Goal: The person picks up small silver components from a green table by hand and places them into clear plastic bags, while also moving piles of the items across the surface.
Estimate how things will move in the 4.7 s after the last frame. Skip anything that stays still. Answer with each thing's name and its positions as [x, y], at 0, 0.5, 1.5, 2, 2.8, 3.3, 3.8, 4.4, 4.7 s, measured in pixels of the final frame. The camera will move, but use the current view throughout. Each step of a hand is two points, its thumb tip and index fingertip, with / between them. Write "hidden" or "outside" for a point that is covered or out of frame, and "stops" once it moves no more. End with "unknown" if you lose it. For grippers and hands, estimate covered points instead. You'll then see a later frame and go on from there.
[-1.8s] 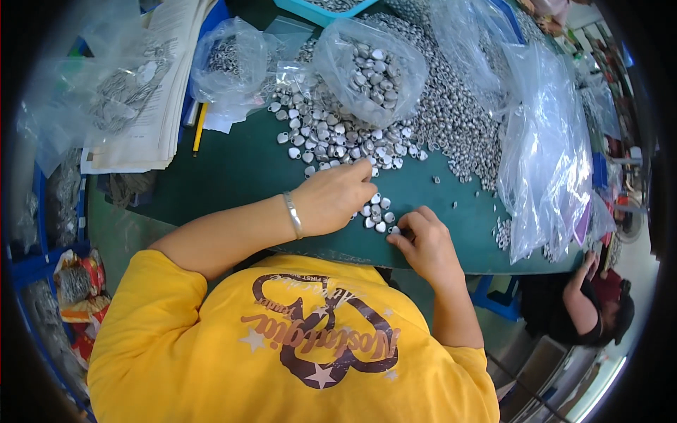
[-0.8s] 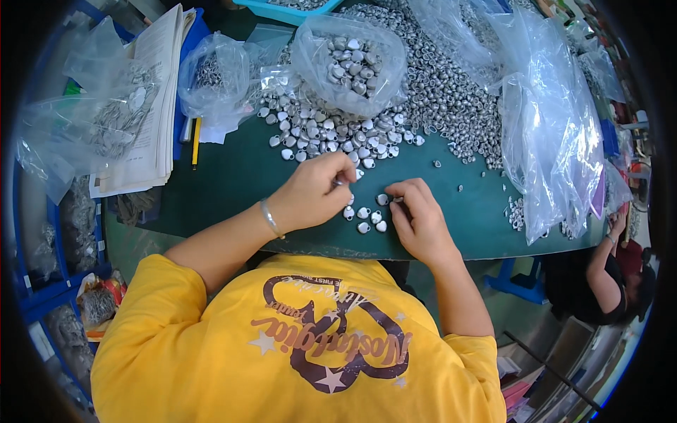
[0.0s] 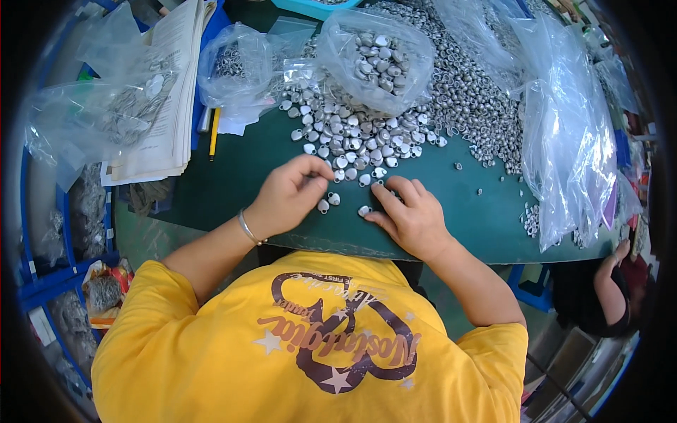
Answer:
clear plastic bag of silver heart charms: [377, 61] [377, 61] [377, 61] [391, 17] [415, 29] stops
handful of silver heart charms: hidden hidden hidden hidden [368, 152] [395, 188] [395, 184] [395, 184] [441, 189]
left hand: [328, 189]/[328, 181] [335, 219]/[330, 207] [349, 35]/[322, 17] outside [360, 172]/[370, 132] [330, 209]/[337, 203] [346, 170]/[354, 158] [360, 172]/[361, 163] [358, 177]/[355, 165]
right hand: [380, 207]/[382, 192] [355, 216]/[357, 198] [420, 49]/[437, 43] outside [372, 184]/[376, 139] [428, 210]/[427, 194] [456, 168]/[459, 162] [432, 179]/[434, 170] [431, 187]/[434, 180]

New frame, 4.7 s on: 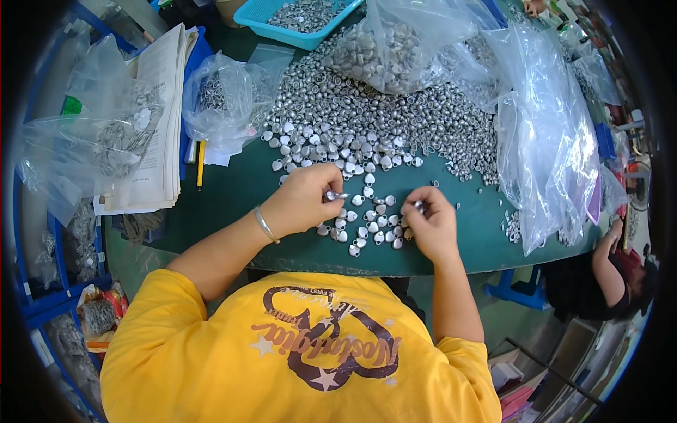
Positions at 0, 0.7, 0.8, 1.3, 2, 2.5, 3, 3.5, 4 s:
clear plastic bag of silver heart charms: [387, 51] [387, 51] [387, 51] [387, 51] [387, 51] [387, 51] [387, 51] [408, 37] [394, 63]
handful of silver heart charms: [417, 206] [389, 204] [401, 199] [400, 194] [423, 200] [384, 194] [374, 187] outside hidden
left hand: [337, 201]/[333, 191] [354, 194]/[356, 182] [355, 203]/[356, 190] [359, 202]/[358, 187] [340, 204]/[343, 194] [352, 216]/[349, 205] [389, 186]/[387, 181] [397, 29]/[382, 11] [369, 118]/[329, 88]
right hand: [408, 205]/[411, 198] [382, 205]/[385, 195] [386, 197]/[387, 193] [390, 191]/[392, 186] [399, 201]/[399, 193] [375, 196]/[373, 183] [398, 166]/[379, 161] outside [421, 78]/[415, 69]

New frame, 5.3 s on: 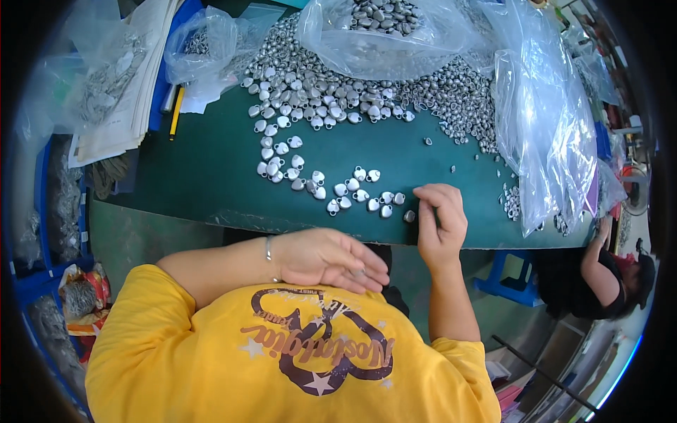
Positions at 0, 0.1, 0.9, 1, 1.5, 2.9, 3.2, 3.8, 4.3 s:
large handful of silver heart charms: [333, 190] [333, 190] [359, 260] [355, 259] [349, 257] [305, 253] stops
left hand: [364, 264]/[383, 270] [368, 266]/[384, 274] [357, 224]/[380, 231] [352, 224]/[373, 228] [348, 222]/[373, 229] [316, 219]/[337, 224] [314, 215]/[342, 222] stops
right hand: [424, 200]/[420, 193] [420, 203]/[417, 196] [380, 231]/[373, 214] [373, 250]/[359, 237] [374, 222]/[356, 206] [328, 261]/[310, 256] [330, 231]/[308, 222] [312, 189]/[290, 169] [373, 206]/[364, 191]

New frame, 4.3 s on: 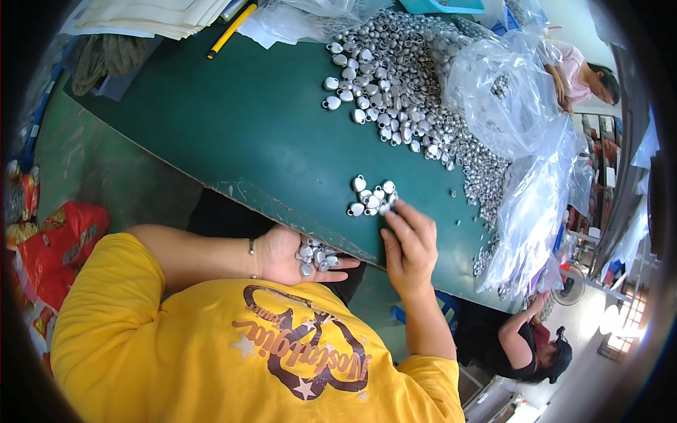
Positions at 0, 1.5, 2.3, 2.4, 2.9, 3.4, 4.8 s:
large handful of silver heart charms: [315, 257] [308, 258] [315, 255] [315, 256] [314, 255] [313, 255] [271, 244]
silver heart charm: hidden hidden [361, 189] [369, 194] [374, 194] [370, 193] [400, 187]
left hand: [327, 214]/[353, 231] [319, 213]/[345, 227] [322, 213]/[349, 228] [322, 211]/[349, 227] [323, 211]/[349, 228] [322, 211]/[348, 229] [281, 216]/[299, 234]
right hand: [390, 230]/[393, 215] [334, 259]/[326, 246] [362, 199]/[375, 184] [364, 204]/[391, 186] [382, 205]/[383, 192] [387, 201]/[397, 182] [392, 191]/[409, 185]

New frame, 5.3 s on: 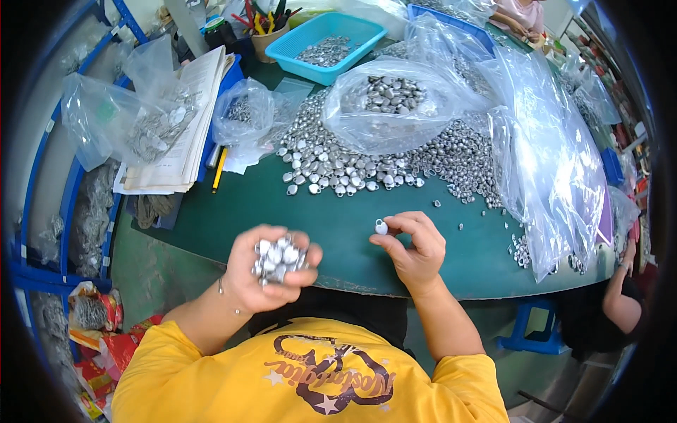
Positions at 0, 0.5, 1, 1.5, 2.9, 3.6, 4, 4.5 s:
large handful of silver heart charms: [278, 259] [384, 82] hidden hidden hidden hidden hidden hidden
silver heart charm: [381, 226] [385, 229] [386, 226] [418, 212] hidden hidden hidden hidden
left hand: [279, 227]/[303, 236] [390, 62]/[406, 69] [412, 67]/[413, 69] [310, 105]/[326, 98] [316, 205]/[322, 199] [337, 197]/[335, 189] [357, 219]/[355, 207] [364, 228]/[363, 220]
right hand: [375, 234]/[390, 220] [379, 236]/[398, 221] [382, 230]/[397, 219] [427, 206]/[418, 205] [369, 196]/[371, 184] [401, 208]/[402, 207] [389, 211]/[392, 203] [418, 213]/[421, 210]

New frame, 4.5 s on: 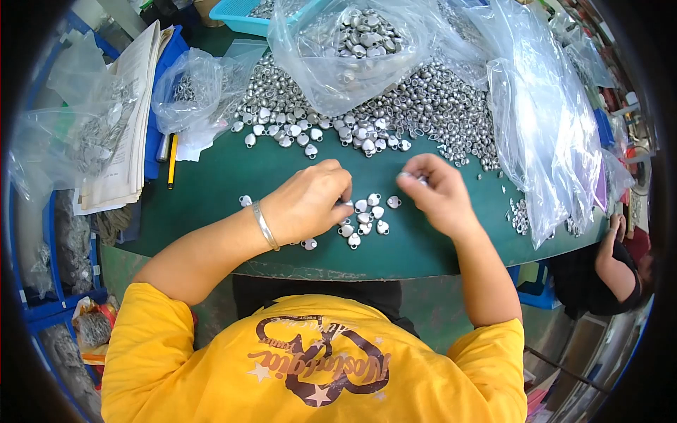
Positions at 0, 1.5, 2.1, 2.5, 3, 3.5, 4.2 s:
handful of silver heart charms: [365, 217] [365, 217] [355, 229] [352, 118] hidden hidden hidden
left hand: [345, 204]/[343, 195] [337, 214]/[334, 202] [344, 232]/[346, 223] [362, 119]/[360, 106] [227, 40]/[240, 21] [249, 208]/[251, 190] [295, 277]/[318, 278]
right hand: [407, 182]/[410, 177] [389, 211]/[389, 198] [353, 239]/[357, 219] [349, 223]/[352, 210] [393, 120]/[406, 105] [321, 193]/[295, 185] [347, 224]/[329, 194]

